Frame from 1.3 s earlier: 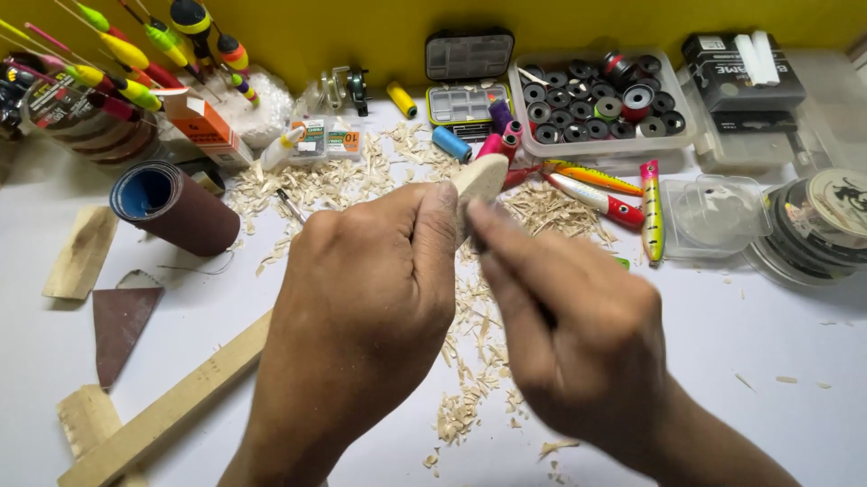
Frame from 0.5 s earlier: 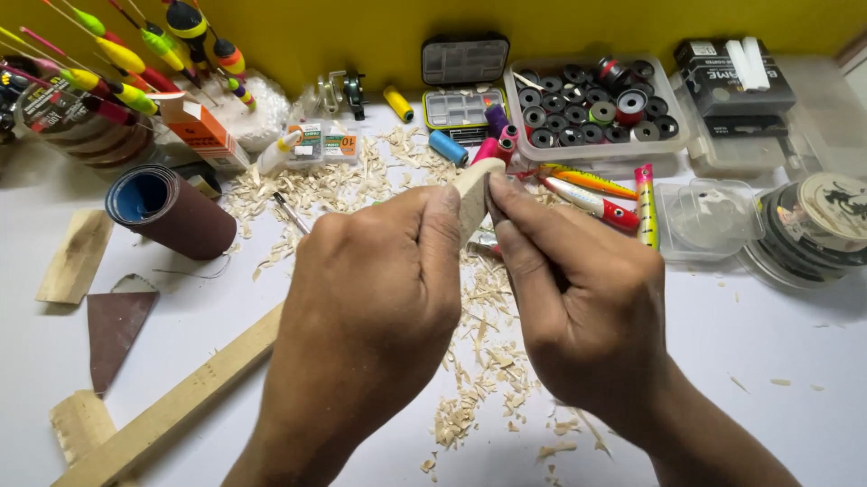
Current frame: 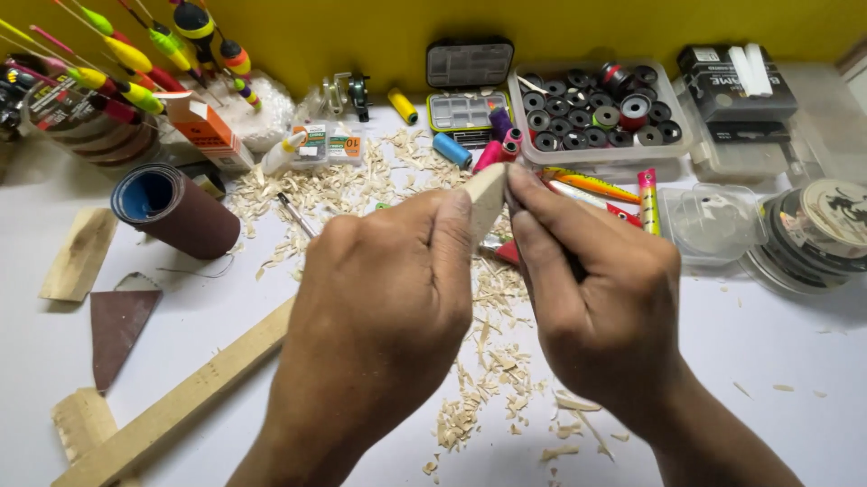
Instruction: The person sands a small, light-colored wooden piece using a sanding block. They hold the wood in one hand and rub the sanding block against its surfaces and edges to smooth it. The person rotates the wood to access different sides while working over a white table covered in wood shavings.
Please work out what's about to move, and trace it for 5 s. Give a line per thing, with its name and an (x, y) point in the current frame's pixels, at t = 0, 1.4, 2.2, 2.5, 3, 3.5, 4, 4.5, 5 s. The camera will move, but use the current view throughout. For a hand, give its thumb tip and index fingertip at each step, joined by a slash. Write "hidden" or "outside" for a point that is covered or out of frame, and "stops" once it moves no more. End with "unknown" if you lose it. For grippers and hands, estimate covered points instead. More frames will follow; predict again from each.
small carved wooden lure blank: (484, 196) (484, 190) (485, 195) (488, 198) (491, 194) (490, 193) (492, 194) (499, 195) (505, 194)
left hand: (462, 213)/(450, 268) (462, 202)/(443, 269) (467, 204)/(441, 272) (467, 203)/(454, 271) (467, 201)/(439, 277) (464, 201)/(430, 279) (463, 202)/(428, 283) (471, 211)/(449, 280) (482, 214)/(463, 283)
right hand: (526, 219)/(517, 171) (498, 271)/(486, 216) (526, 230)/(515, 181) (525, 242)/(519, 189) (515, 263)/(509, 203) (509, 277)/(500, 217) (506, 289)/(498, 230) (504, 288)/(496, 231) (514, 278)/(507, 222)

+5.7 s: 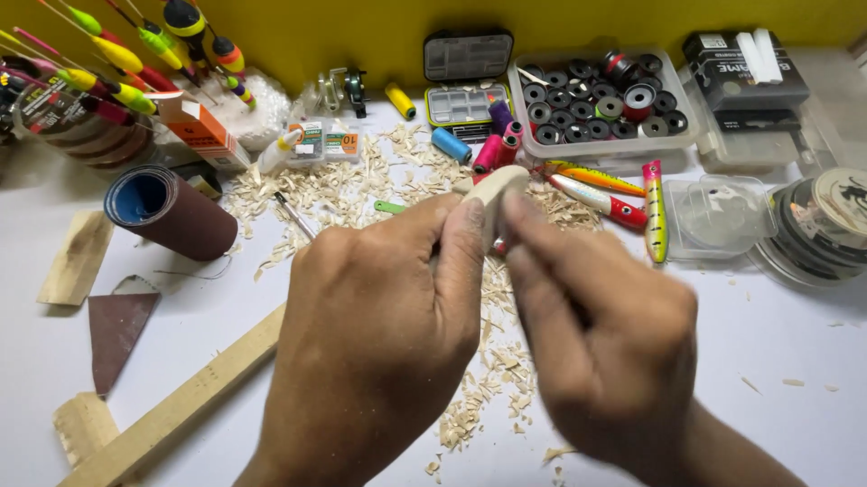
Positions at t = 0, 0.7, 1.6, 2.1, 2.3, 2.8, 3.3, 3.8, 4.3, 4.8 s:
small carved wooden lure blank: (493, 195) (487, 199) (527, 237) (500, 273) (532, 277) (456, 241) (489, 265) (515, 272) (530, 299) (542, 293)
folded brown sandpaper block: hidden (511, 200) hidden hidden (455, 323) stops
left hand: (475, 212)/(461, 274) (471, 209)/(452, 276) (502, 237)/(481, 294) (476, 206)/(428, 296) (486, 216)/(446, 299) (395, 154)/(306, 273) (441, 176)/(372, 292) (457, 191)/(432, 312) (479, 204)/(430, 330) (488, 214)/(502, 249)
right hand: (518, 261)/(511, 197) (526, 224)/(515, 174) (521, 223)/(492, 183) (503, 410)/(490, 201) (508, 299)/(504, 213) (574, 297)/(619, 166) (545, 305)/(553, 251) (576, 296)/(602, 260) (571, 321)/(602, 255) (622, 321)/(691, 300)

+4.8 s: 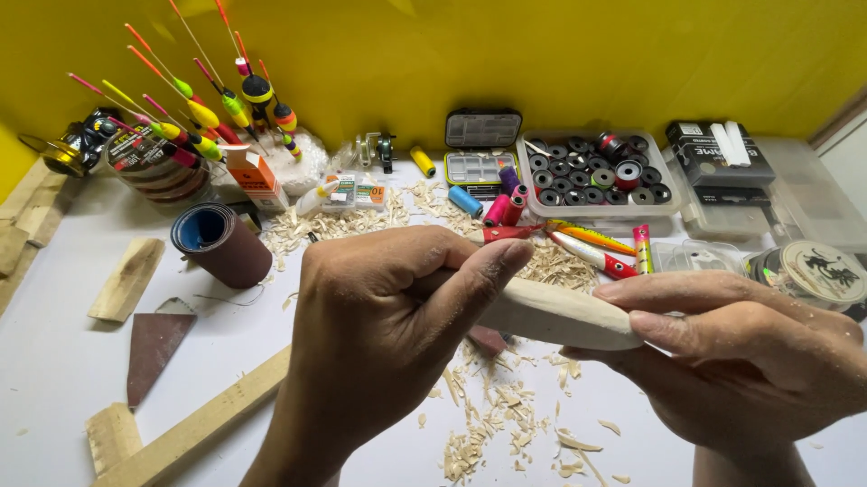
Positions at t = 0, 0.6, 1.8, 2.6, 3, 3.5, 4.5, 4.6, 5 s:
small carved wooden lure blank: (545, 314) (509, 305) (490, 255) (451, 300) (437, 337) (405, 387) (464, 413) (451, 359) (468, 415)
folded brown sandpaper block: (488, 340) (488, 340) (488, 340) (504, 330) (513, 325) (446, 381) (480, 350) (476, 382) (487, 345)
left hand: (512, 252)/(518, 279) (545, 337)/(511, 295) (507, 284)/(476, 187) (422, 237)/(406, 232) (436, 250)/(421, 252) (411, 179)/(430, 307) (430, 197)/(466, 324) (399, 185)/(459, 312) (451, 203)/(459, 323)
right hand: (605, 345)/(652, 326) (588, 335)/(615, 294) (547, 299)/(529, 218) (469, 338)/(466, 336) (571, 326)/(526, 264) (457, 386)/(450, 379) (506, 369)/(484, 342) (501, 406)/(469, 377) (508, 366)/(494, 334)

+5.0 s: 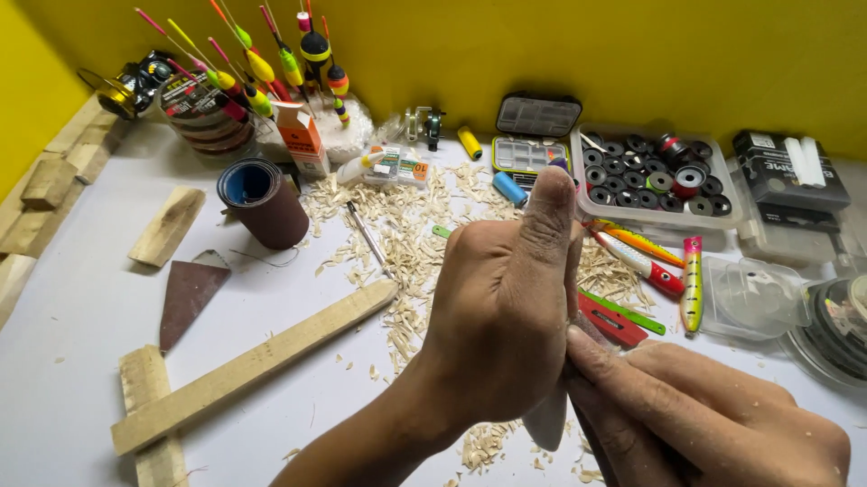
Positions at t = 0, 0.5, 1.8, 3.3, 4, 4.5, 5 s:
small carved wooden lure blank: (549, 410) (531, 409) (540, 386) (543, 362) (538, 365) (545, 363) (541, 373)
folded brown sandpaper block: (588, 338) hidden (588, 340) hidden (559, 393) (559, 393) (581, 354)
left hand: (557, 178)/(541, 310) (564, 172)/(532, 304) (592, 189)/(554, 302) (589, 189)/(563, 294) (612, 220)/(572, 313) (605, 216)/(587, 322) (605, 216)/(589, 323)
right hand: (574, 363)/(566, 328) (555, 372)/(548, 338) (578, 379)/(558, 341) (577, 406)/(549, 376) (567, 444)/(527, 417) (578, 448)/(520, 405) (579, 398)/(552, 375)

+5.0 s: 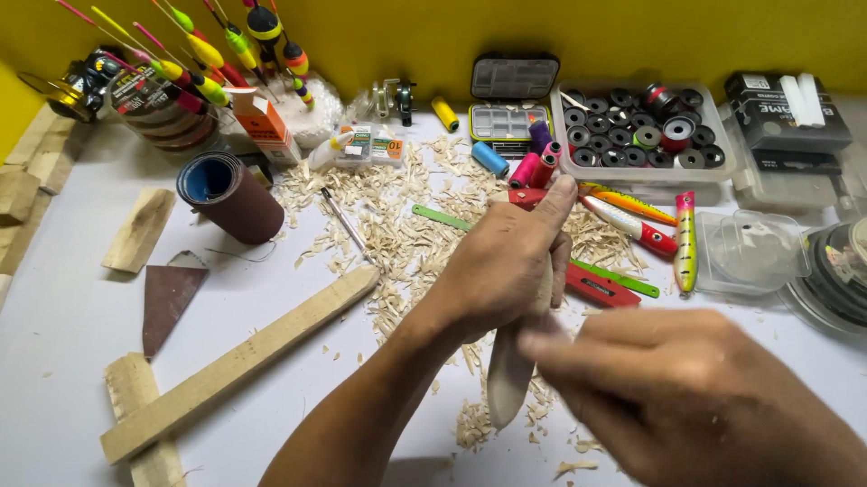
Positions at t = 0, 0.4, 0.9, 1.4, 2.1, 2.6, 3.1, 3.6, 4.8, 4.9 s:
small carved wooden lure blank: (513, 352) (508, 310) (571, 233) (465, 285) (473, 323) (464, 323) (465, 277) (483, 289) stops
folded brown sandpaper block: (545, 331) (612, 404) (608, 363) (567, 363) (511, 302) (506, 304) (503, 282) (517, 274) stops
left hand: (572, 179)/(562, 295) (501, 124)/(520, 251) (552, 207)/(613, 225) (449, 274)/(487, 280) (455, 321)/(489, 294) (471, 317)/(490, 296) (448, 291)/(465, 310) (480, 304)/(479, 317) stops
right hand: (552, 375)/(522, 354) (530, 360)/(548, 398) (568, 271)/(584, 335) (521, 382)/(501, 365) (492, 319)/(495, 276) (493, 321)/(483, 279) (504, 301)/(477, 270) (513, 286)/(504, 265) (509, 285)/(501, 270) (505, 294)/(501, 272)

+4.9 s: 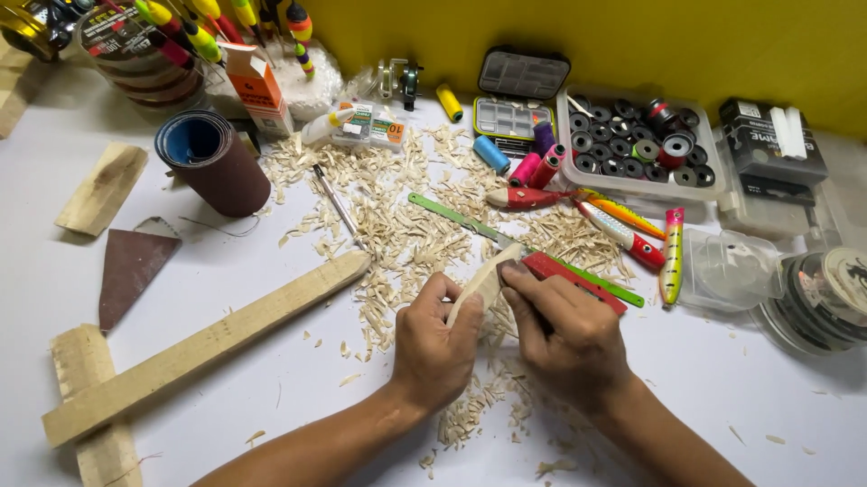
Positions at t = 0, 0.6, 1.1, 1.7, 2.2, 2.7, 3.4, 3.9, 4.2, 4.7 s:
small carved wooden lure blank: (484, 284) (477, 325) (469, 327) stops
folded brown sandpaper block: (515, 275) (494, 276) stops
long pointed wooden stick: (211, 346) (211, 346) (217, 342) (235, 327) (182, 441) (182, 441) (182, 441) (182, 441) (182, 441) hidden
short flat wooden piece: (95, 410) (95, 410) (95, 410) (95, 410) (89, 446) (221, 319) (280, 287) (263, 266) (261, 256) (256, 260)
left hand: (480, 297)/(473, 313) (471, 333)/(435, 333) (248, 353)/(223, 303) (288, 298)/(246, 290) (106, 387)/(48, 395) (249, 269)/(231, 245) (289, 302)/(294, 292) (275, 305)/(271, 327) (262, 293)/(251, 314) (330, 331)/(347, 327)
right hand: (507, 293)/(505, 271) (489, 306)/(472, 275) (481, 304)/(465, 277) stops

